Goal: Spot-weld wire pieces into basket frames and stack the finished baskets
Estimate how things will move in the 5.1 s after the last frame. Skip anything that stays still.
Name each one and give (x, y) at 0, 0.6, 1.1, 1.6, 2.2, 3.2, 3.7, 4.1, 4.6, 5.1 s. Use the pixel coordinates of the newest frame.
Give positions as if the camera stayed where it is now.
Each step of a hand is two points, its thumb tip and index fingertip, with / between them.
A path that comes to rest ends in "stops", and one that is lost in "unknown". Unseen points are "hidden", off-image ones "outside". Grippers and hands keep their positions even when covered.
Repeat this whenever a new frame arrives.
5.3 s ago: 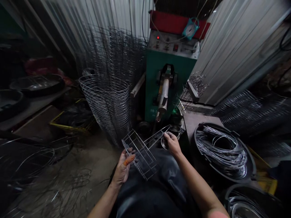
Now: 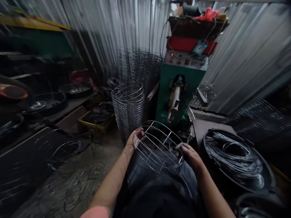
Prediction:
oval wire basket frame: (158, 146) (163, 147) (164, 147) (167, 146) (165, 149) (157, 151) (159, 136) (162, 134) (163, 132) (163, 131)
curved wire handle piece: hidden hidden hidden hidden hidden (182, 134) (177, 134) (176, 131) (176, 130) (176, 128)
left hand: (140, 130)/(141, 129) (164, 144)/(159, 139) (168, 144)/(161, 137) (171, 147)/(164, 139) (170, 148)/(164, 141) (161, 149)/(156, 143) (160, 134)/(157, 132) (163, 128)/(160, 129) (164, 126)/(162, 127) (164, 124)/(162, 125)
right hand: (181, 147)/(176, 148) (175, 162)/(172, 154) (248, 153)/(255, 156) unknown

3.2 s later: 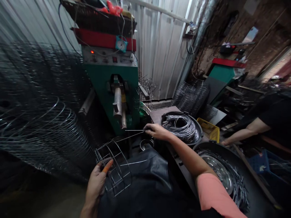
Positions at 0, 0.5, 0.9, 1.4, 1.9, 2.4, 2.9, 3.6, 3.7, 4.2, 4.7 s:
oval wire basket frame: (114, 168) (111, 150) (116, 145) (117, 142) (117, 141) (117, 141) (116, 140) (116, 138) stops
curved wire handle piece: (134, 134) (132, 136) (132, 132) (133, 130) (133, 129) (133, 128) (133, 128) (134, 126) (132, 125) (129, 125) (129, 127)
left hand: (116, 164)/(111, 159) (111, 147)/(108, 146) (114, 139)/(112, 140) (115, 135)/(114, 137) (114, 132)/(114, 135) (114, 131)/(114, 133) (115, 131)/(114, 133) (115, 130)/(113, 133) (115, 130)/(114, 133) (114, 130)/(113, 132) (114, 127)/(112, 130)
right hand: (146, 132)/(142, 132) (139, 130)/(139, 130) (137, 126)/(137, 127) (139, 125)/(140, 125) (139, 123)/(139, 123) (139, 122)/(139, 123) (138, 122)/(139, 123) (142, 128)/(141, 128) (137, 127)/(137, 128) (131, 126)/(132, 127) (130, 124)/(131, 125)

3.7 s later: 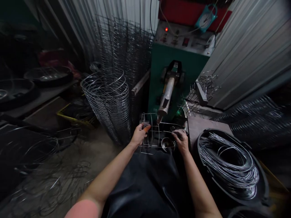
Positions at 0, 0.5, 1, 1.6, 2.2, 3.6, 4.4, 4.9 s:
oval wire basket frame: (150, 133) (150, 133) (150, 131) (149, 132) (147, 133) (142, 158) (145, 152) (148, 142)
curved wire handle piece: (168, 128) (165, 126) (165, 128) (165, 129) (164, 130) (164, 142) (163, 142) (161, 135)
left hand: (152, 126)/(149, 126) (151, 125)/(149, 125) (152, 122)/(149, 122) (153, 120)/(150, 120) (150, 123)/(148, 123) unknown
right hand: (173, 133)/(172, 133) (167, 129)/(167, 129) (167, 125)/(167, 126) (168, 124)/(167, 125) (168, 129)/(168, 127) (155, 164)/(154, 166) (168, 141)/(170, 134) (163, 131)/(162, 132)

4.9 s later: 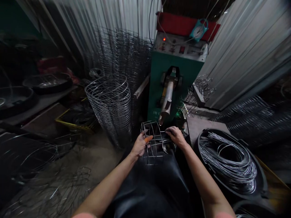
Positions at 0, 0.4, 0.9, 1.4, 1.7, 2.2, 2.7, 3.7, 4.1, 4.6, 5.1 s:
oval wire basket frame: (152, 142) (154, 138) (154, 138) (154, 137) (154, 136) (153, 133) (153, 132) (149, 138) (137, 151) (144, 187) (152, 213)
curved wire handle piece: (164, 136) (166, 132) (166, 132) (167, 129) (166, 129) (165, 128) (165, 128) (164, 131) (170, 141) (147, 144) (166, 122)
left hand: (153, 136)/(148, 131) (155, 132)/(150, 127) (154, 130)/(150, 125) (154, 128)/(150, 125) (154, 128)/(149, 124) (152, 125)/(148, 121) (153, 123)/(148, 120) (150, 130)/(147, 124) (121, 148)/(126, 136) (136, 152)/(137, 132) (151, 126)/(155, 118)
right hand: (166, 131)/(165, 132) (166, 127)/(165, 128) (165, 124)/(164, 125) (170, 131)/(172, 132) (167, 129)/(169, 130) (165, 125)/(168, 127) (165, 124)/(168, 125) (167, 132)/(169, 133) (189, 149)/(189, 147) (156, 146)/(159, 147) (185, 132)/(179, 125)

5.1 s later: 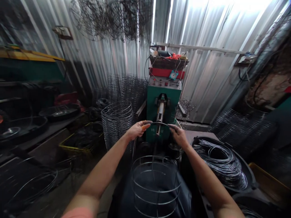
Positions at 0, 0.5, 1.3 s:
oval wire basket frame: (156, 187) (153, 192) (156, 184)
curved wire handle piece: (159, 124) (155, 135) (157, 134)
left hand: (150, 125)/(152, 123) (150, 137)/(152, 135) (150, 137)/(155, 133)
right hand: (171, 129)/(168, 126) (164, 140)/(162, 138) (164, 137)/(161, 135)

